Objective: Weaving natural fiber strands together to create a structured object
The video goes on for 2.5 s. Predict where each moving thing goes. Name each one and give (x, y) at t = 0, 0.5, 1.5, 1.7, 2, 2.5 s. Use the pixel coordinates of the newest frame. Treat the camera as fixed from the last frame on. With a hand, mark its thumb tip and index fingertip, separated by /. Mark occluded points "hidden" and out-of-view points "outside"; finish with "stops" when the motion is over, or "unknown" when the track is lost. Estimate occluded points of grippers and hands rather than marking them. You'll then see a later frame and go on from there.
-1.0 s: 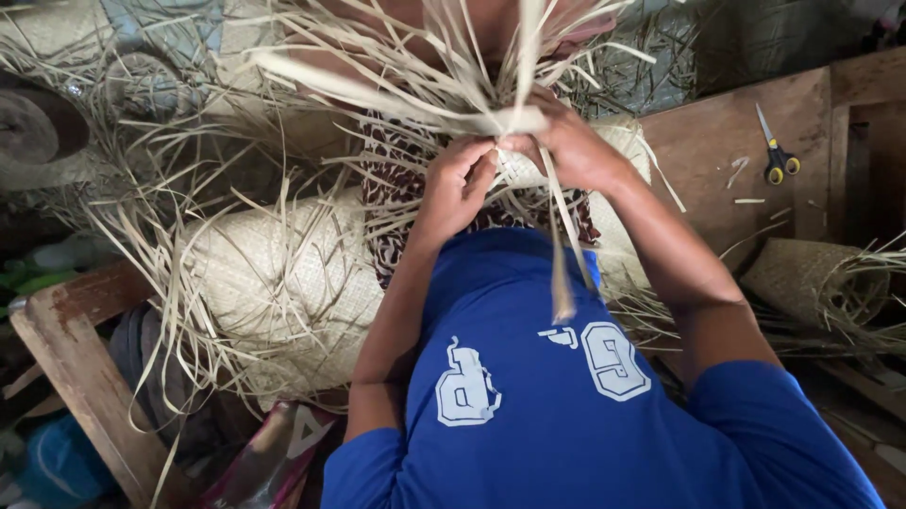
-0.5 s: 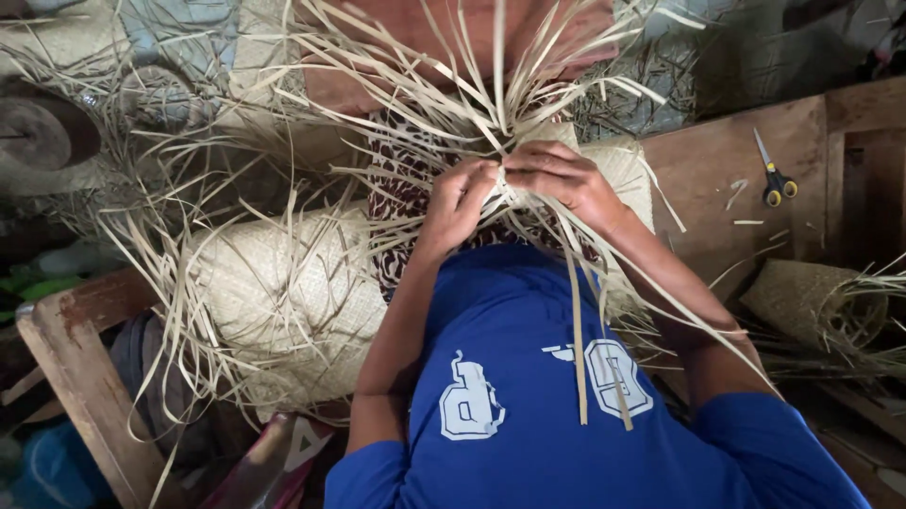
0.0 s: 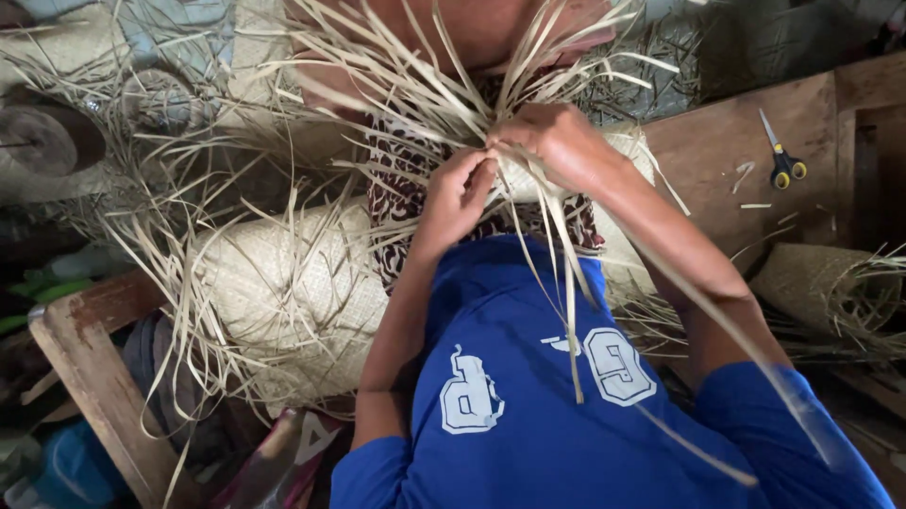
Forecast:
left hand: (495, 163)/(497, 158) (493, 167)/(502, 176) (497, 163)/(506, 156) (503, 166)/(509, 157) (500, 165)/(509, 165) (491, 157)/(500, 168)
right hand: (494, 149)/(494, 149) (495, 156)/(497, 146) (519, 148)/(505, 139) (507, 151)/(506, 140) (511, 166)/(509, 155) (529, 190)/(517, 178)

